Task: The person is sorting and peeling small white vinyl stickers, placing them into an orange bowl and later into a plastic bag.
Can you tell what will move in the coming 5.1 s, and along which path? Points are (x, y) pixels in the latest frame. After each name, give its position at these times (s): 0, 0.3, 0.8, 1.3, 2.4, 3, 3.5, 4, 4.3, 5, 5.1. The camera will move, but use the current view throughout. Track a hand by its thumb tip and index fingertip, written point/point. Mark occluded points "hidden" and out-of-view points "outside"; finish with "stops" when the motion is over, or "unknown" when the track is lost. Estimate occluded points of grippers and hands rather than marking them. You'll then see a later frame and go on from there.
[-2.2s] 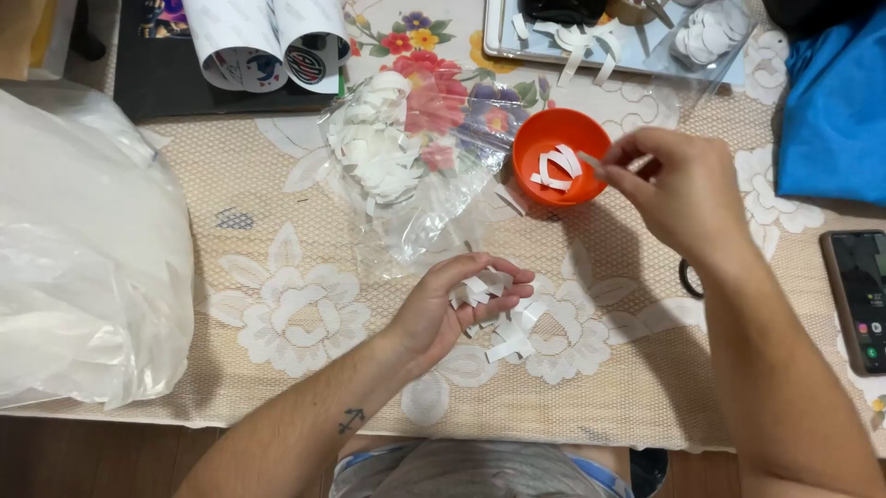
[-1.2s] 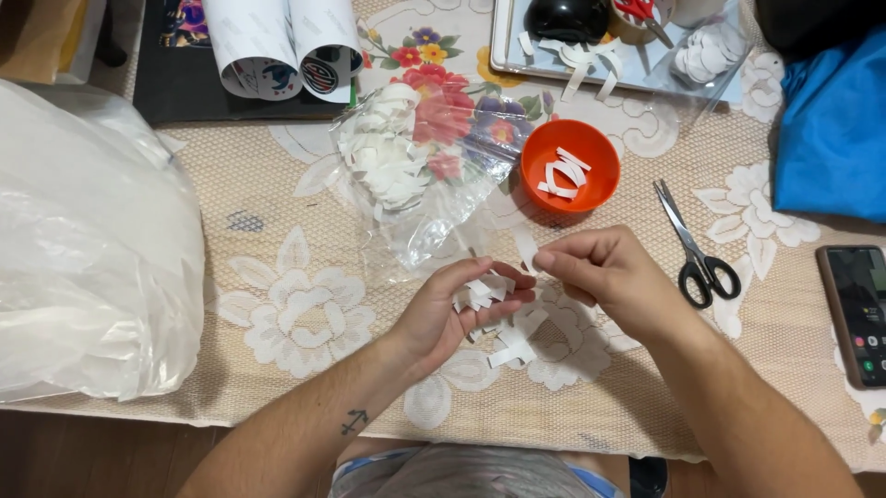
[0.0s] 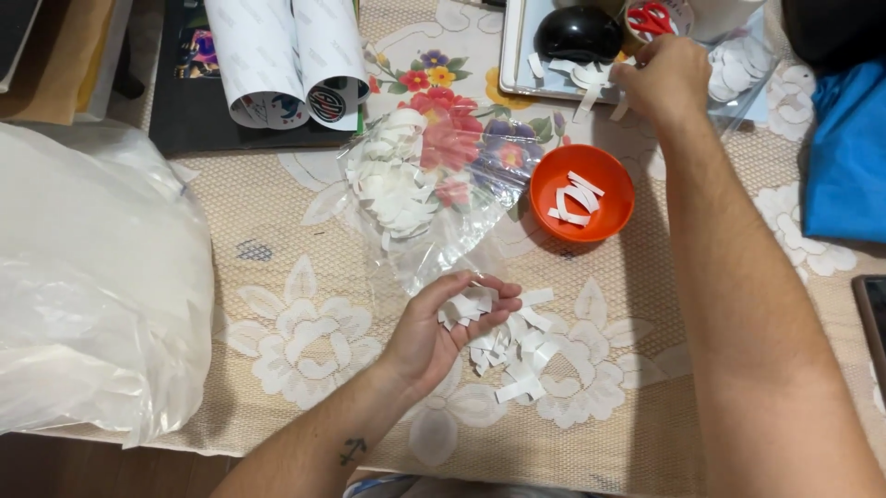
small white sticker strip: (620, 107) (619, 102) (627, 99) (654, 130) hidden hidden hidden hidden hidden hidden hidden
right hand: (613, 67)/(637, 59) (619, 72)/(628, 71) (602, 111)/(628, 125) (631, 146)/(635, 138) (609, 126)/(625, 119) (602, 104)/(606, 107) (599, 172)/(593, 189) (579, 136)/(592, 134) (601, 139)/(601, 134) (583, 98)/(585, 88) (588, 96)/(595, 100)

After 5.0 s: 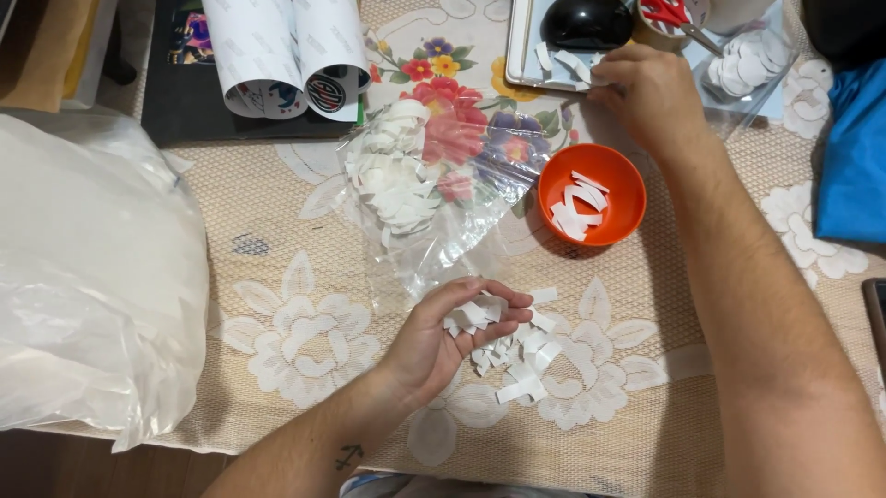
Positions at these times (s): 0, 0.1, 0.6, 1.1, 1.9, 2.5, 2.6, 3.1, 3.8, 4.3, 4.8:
right hand: (592, 91)/(594, 81) (597, 89)/(605, 94) (622, 90)/(621, 88) (633, 220)/(621, 202) (627, 182)/(628, 153) (568, 117)/(588, 113) (575, 116)/(586, 109) (593, 103)/(588, 92) (574, 104)/(568, 103) (587, 111)/(592, 98) (582, 124)/(597, 121)

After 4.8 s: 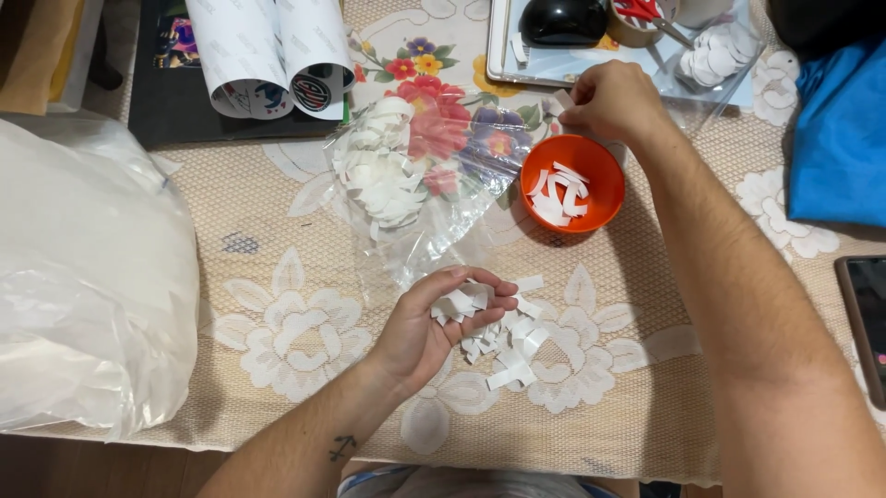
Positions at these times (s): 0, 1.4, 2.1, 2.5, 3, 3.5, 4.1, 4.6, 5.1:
handful of white paper strips: (460, 302) (455, 299) (452, 299) (454, 299) (462, 310) (480, 240) (480, 252) (522, 292) (528, 290)
left hand: (465, 268)/(499, 285) (460, 263)/(493, 282) (457, 262)/(490, 281) (458, 264)/(491, 282) (466, 274)/(502, 289) (465, 197)/(515, 207) (478, 208)/(515, 227) (531, 266)/(558, 262) (537, 278)/(555, 268)
right hand: (562, 118)/(575, 114) (526, 56)/(531, 68) (518, 46)/(504, 28) (521, 45)/(509, 43) (553, 74)/(548, 67) (558, 64)/(561, 50) (536, 43)/(543, 48) (568, 260)/(571, 247) (544, 293)/(552, 295)

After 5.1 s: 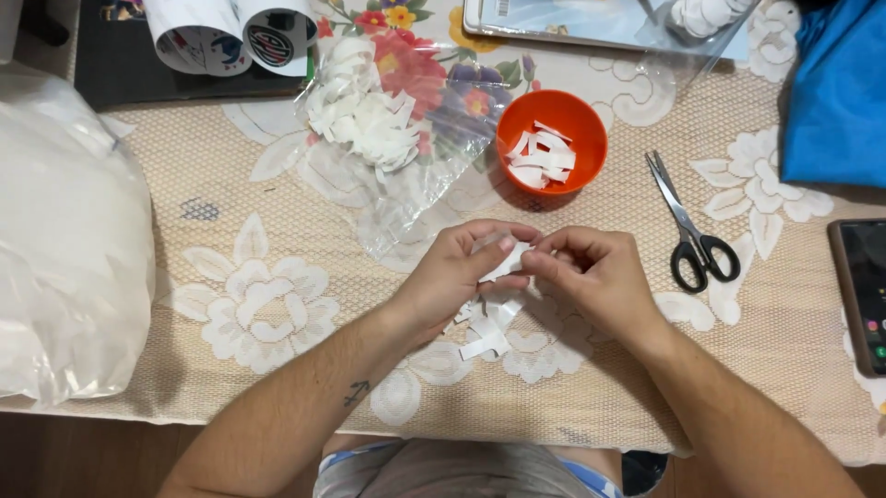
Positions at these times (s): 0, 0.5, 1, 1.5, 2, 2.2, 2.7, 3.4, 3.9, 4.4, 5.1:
handful of white paper strips: (504, 257) (501, 252) (487, 258) (501, 251) (479, 242) (476, 245) (477, 245) (483, 247) (482, 251) (486, 246) (502, 247)
left hand: (513, 243)/(533, 234) (512, 244)/(532, 234) (529, 257)/(523, 253) (524, 235)/(528, 236) (521, 244)/(514, 230) (521, 244)/(515, 228) (519, 246)/(514, 231) (515, 237)/(519, 234) (509, 228)/(518, 231) (490, 213)/(517, 210) (509, 247)/(528, 224)
right hand: (521, 260)/(529, 262) (528, 241)/(534, 253) (513, 278)/(529, 267) (529, 248)/(534, 249) (563, 229)/(561, 204) (549, 244)/(555, 229) (584, 294)/(565, 280) (572, 297)/(553, 287) (568, 284)/(557, 276) (570, 269)/(561, 265) (570, 247)/(570, 229)

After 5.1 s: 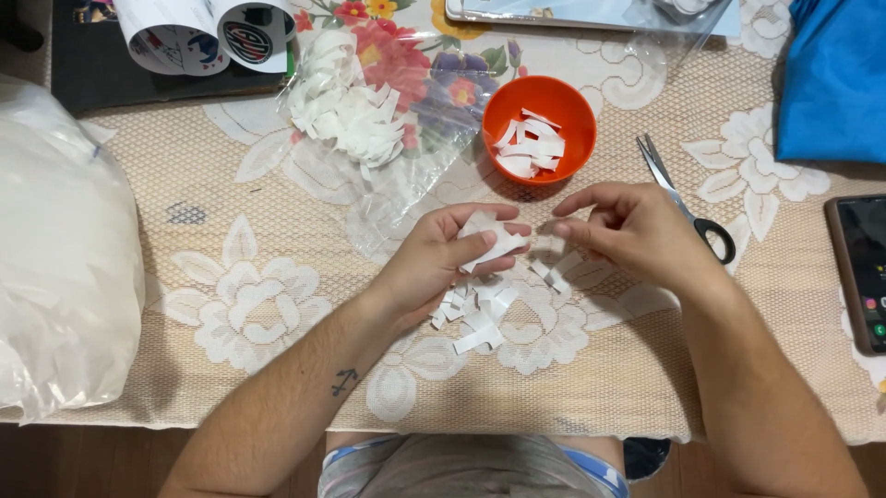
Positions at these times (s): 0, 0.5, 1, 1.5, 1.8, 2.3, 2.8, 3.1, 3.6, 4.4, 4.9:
handful of white paper strips: (490, 238) (497, 252) (494, 248) (508, 262) hidden hidden hidden hidden hidden hidden hidden
pile of white paper strips: (475, 311) (475, 311) (475, 311) (475, 311) (475, 311) (503, 283) (513, 275) (507, 275) (448, 291) (491, 275) (460, 280)
left hand: (496, 238)/(516, 213) (506, 221)/(516, 230) (491, 249)/(513, 216) (521, 249)/(530, 220) (486, 278)/(506, 245) (433, 319)/(450, 302) (457, 322)/(468, 282) (485, 299)/(479, 257) (377, 197)/(397, 166) (392, 212)/(412, 183) (392, 223)/(414, 195)
right hand: (559, 235)/(558, 217) (530, 252)/(533, 260) (556, 241)/(553, 235) (585, 228)/(573, 229) (551, 317)/(550, 307) (502, 358)/(489, 353) (554, 302)/(564, 246) (511, 346)/(528, 244) (418, 346)/(412, 254) (527, 305)/(542, 225) (466, 301)/(453, 264)

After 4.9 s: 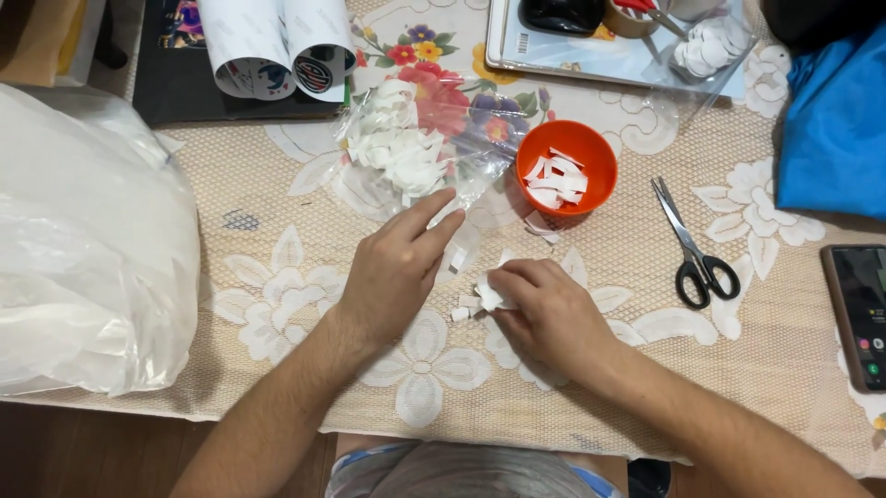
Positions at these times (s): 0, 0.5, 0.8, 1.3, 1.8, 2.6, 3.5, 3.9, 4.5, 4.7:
clear plastic bag of white scraps: (418, 155) (416, 158) (422, 155) (442, 161) (443, 152) (451, 171) stops
pile of white paper strips: (491, 293) (503, 273) (481, 211) (455, 98) hidden hidden hidden hidden hidden hidden
left hand: (440, 236)/(463, 213) (444, 243)/(468, 207) (445, 225)/(469, 176) (432, 130)/(440, 50) (384, 107)/(406, 13) (403, 156)/(455, 86) (401, 162)/(458, 97) (409, 168)/(464, 97) (400, 173)/(461, 105) (400, 168)/(461, 103)
right hand: (496, 313)/(486, 279) (494, 285)/(486, 259) (474, 203)/(464, 181) (448, 145)/(461, 70) (541, 184)/(529, 177) (542, 238)/(541, 224) (571, 222)/(565, 205) (548, 257)/(545, 248) (532, 342)/(537, 302) (534, 324)/(531, 315)

